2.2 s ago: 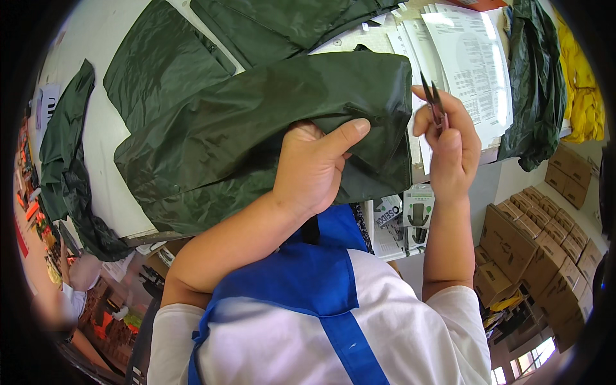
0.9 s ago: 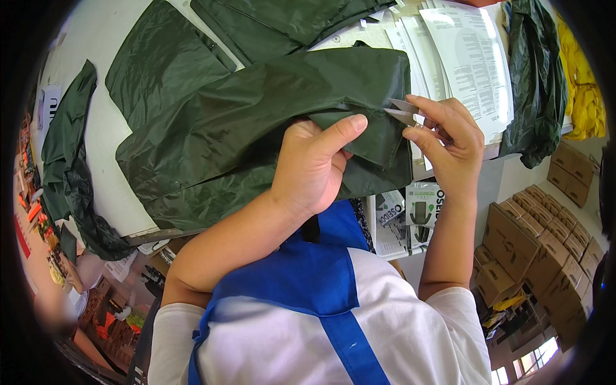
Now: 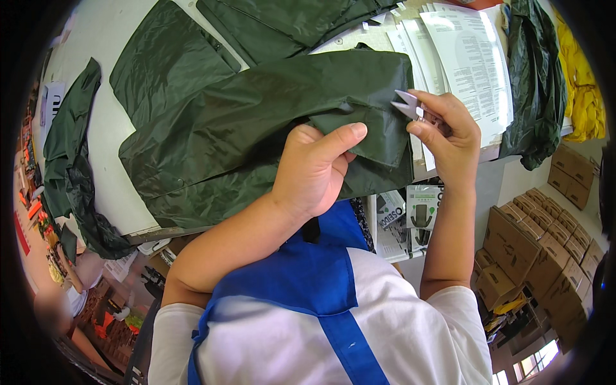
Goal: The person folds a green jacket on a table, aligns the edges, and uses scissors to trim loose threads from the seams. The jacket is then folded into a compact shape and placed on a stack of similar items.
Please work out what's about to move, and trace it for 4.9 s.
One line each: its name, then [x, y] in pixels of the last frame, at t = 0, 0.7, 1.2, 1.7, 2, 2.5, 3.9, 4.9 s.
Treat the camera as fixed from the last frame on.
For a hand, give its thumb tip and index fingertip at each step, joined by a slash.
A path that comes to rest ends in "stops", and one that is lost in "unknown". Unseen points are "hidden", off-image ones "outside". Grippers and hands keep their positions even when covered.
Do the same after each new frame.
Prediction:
thread snips: [416, 110] [422, 74] stops
green rain trousers: [262, 132] [270, 134] [270, 134] [260, 142] [262, 138] [257, 122] [281, 126] [271, 129]
left hand: [357, 127]/[370, 111] [207, 173]/[192, 137] [174, 155]/[158, 134] [174, 156]/[158, 135] [174, 156]/[159, 135] [314, 157]/[323, 138] [363, 128]/[370, 123] [353, 127]/[362, 118]
right hand: [404, 128]/[413, 96] [421, 83]/[446, 57] [408, 88]/[424, 68] [390, 91]/[390, 86] [380, 95]/[380, 87] [387, 105]/[389, 100] [393, 126]/[401, 118] [387, 132]/[390, 130]

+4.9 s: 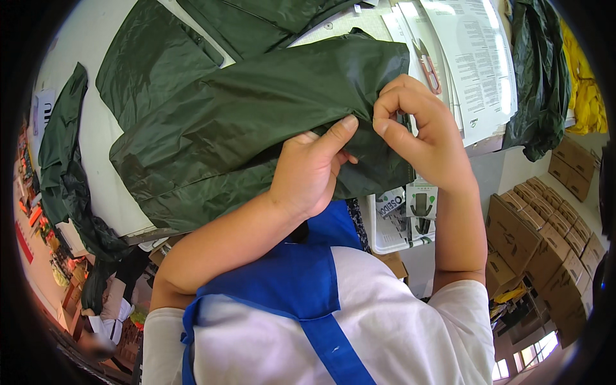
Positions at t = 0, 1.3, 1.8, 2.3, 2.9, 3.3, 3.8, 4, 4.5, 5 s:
thread snips: [427, 67] [441, 71] [400, 138] [400, 141] [397, 137] [405, 147] [409, 142] [382, 166] [374, 152] [377, 149]
green rain trousers: [260, 123] [254, 128] [249, 125] [248, 128] [247, 131] [243, 134] [241, 136] stops
left hand: [344, 120]/[355, 110] [341, 128]/[351, 113] [340, 126]/[351, 112] [340, 127]/[357, 114] [341, 135]/[355, 115] [346, 148]/[351, 127] [334, 151]/[341, 130] [332, 156]/[340, 134] [335, 156]/[345, 142] [337, 156]/[349, 142]
right hand: [382, 126]/[386, 123] [443, 83]/[444, 72] [392, 155]/[397, 119] [392, 151]/[394, 122] [392, 151]/[396, 121] [372, 144]/[376, 139] [390, 153]/[402, 130] [366, 173]/[384, 149] [358, 163]/[374, 139] [358, 159]/[370, 137]

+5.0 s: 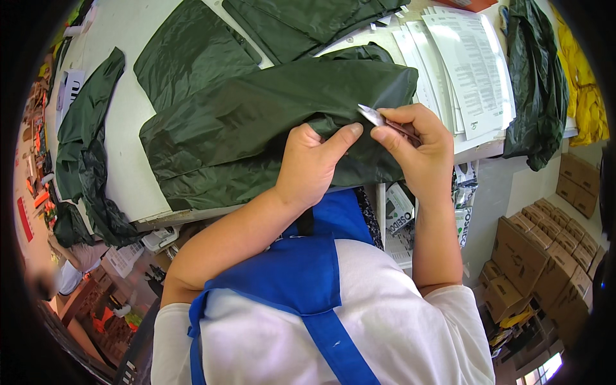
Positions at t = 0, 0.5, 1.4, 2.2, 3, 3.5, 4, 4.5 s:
thread snips: [387, 124] [387, 125] [406, 140] [414, 67] stops
green rain trousers: [269, 130] [270, 130] [270, 135] [258, 133] [247, 123] [245, 113] [215, 123] [190, 153]
left hand: [355, 128]/[365, 119] [355, 131]/[364, 122] [355, 130]/[358, 112] [350, 139]/[356, 117] [333, 121]/[345, 105] [350, 136]/[333, 126] [333, 108]/[338, 76] [294, 142]/[301, 121]
right hand: [372, 132]/[382, 116] [375, 132]/[385, 117] [399, 133]/[407, 121] [384, 125]/[398, 81] [366, 70]/[361, 43] outside outside [303, 122]/[303, 98]

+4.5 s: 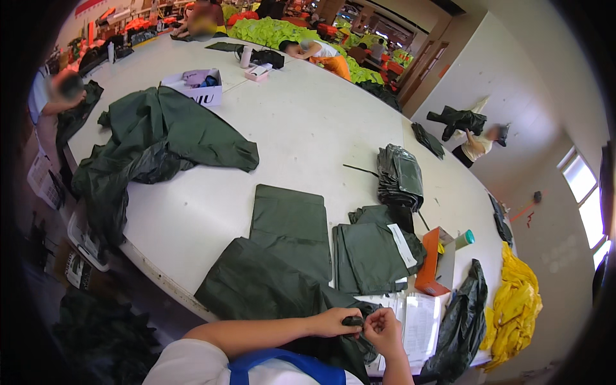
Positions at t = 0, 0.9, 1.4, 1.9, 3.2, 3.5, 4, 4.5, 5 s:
green rain trousers: [279, 294] [274, 297] [272, 290] [269, 288] [260, 282] [288, 312] [286, 307] [284, 309] [370, 322]
rubber band: hidden hidden hidden hidden hidden hidden [361, 325] [347, 315] [454, 384]
left hand: [360, 330]/[362, 324] [337, 325]/[332, 311] [340, 336]/[346, 321] [332, 325]/[339, 321] [329, 320]/[350, 305] [298, 288]/[305, 269] [214, 275]/[204, 262] [215, 272]/[220, 261] [300, 243]/[307, 215]
right hand: [365, 324]/[372, 317] [339, 338]/[332, 338] [374, 322]/[370, 311] [331, 329]/[336, 312] [337, 327]/[346, 322] [369, 312]/[379, 303] [361, 324]/[388, 319] [334, 353]/[367, 333] outside/[433, 374]

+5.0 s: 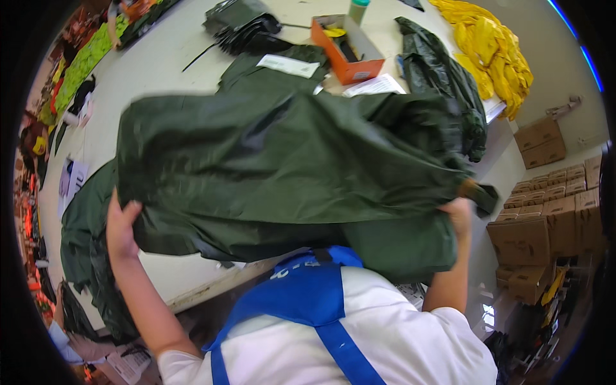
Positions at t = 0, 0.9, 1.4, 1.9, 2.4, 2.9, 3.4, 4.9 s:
green rain trousers: [294, 173] [224, 188] stops
folded green garment with paper sheet: [193, 159] [193, 159] [203, 181] [183, 172] [165, 170] [142, 220] stops
green hooded rain jacket: [87, 236] [87, 236] [87, 236] [87, 236] [87, 236] [92, 248] [140, 237] [125, 199]
left hand: [140, 198]/[135, 169] [256, 212]/[249, 191] [220, 232]/[204, 229] [193, 210]/[183, 209] [184, 194]/[177, 190] [109, 280]/[103, 277] [114, 277]/[97, 282] [102, 246]/[92, 234]
right hand: [437, 203]/[439, 172] [433, 123]/[444, 110] [251, 176]/[257, 157] [231, 153]/[243, 131] [226, 143]/[233, 132] [253, 112]/[254, 96] [158, 193]/[144, 173] [97, 120]/[89, 98]

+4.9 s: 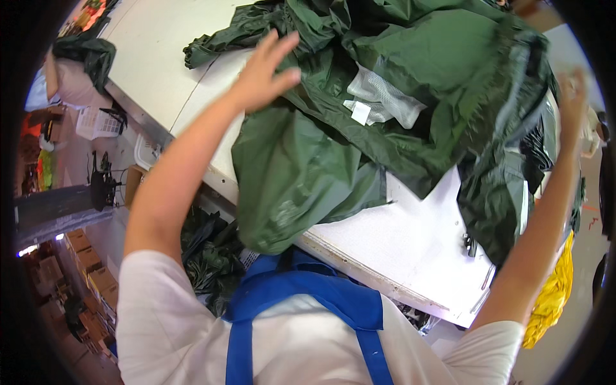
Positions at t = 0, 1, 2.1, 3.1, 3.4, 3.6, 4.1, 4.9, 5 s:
green hooded rain jacket: [385, 96] [391, 92] [394, 134] [390, 154] [388, 154] [389, 155] [380, 142] stops
left hand: [286, 79]/[286, 46] [355, 155]/[371, 139] [355, 235]/[363, 203] [295, 178]/[293, 177] [293, 178]/[295, 170] [352, 238]/[368, 219] [298, 186]/[283, 171] [376, 214]/[393, 192] [376, 213]/[394, 191]
right hand: [522, 75]/[543, 61] [370, 188]/[391, 157] [442, 224]/[444, 216] [399, 258]/[396, 253] [380, 269]/[379, 262] [432, 223]/[442, 211] [367, 195]/[375, 178] [427, 223]/[433, 218] [426, 221]/[431, 213]

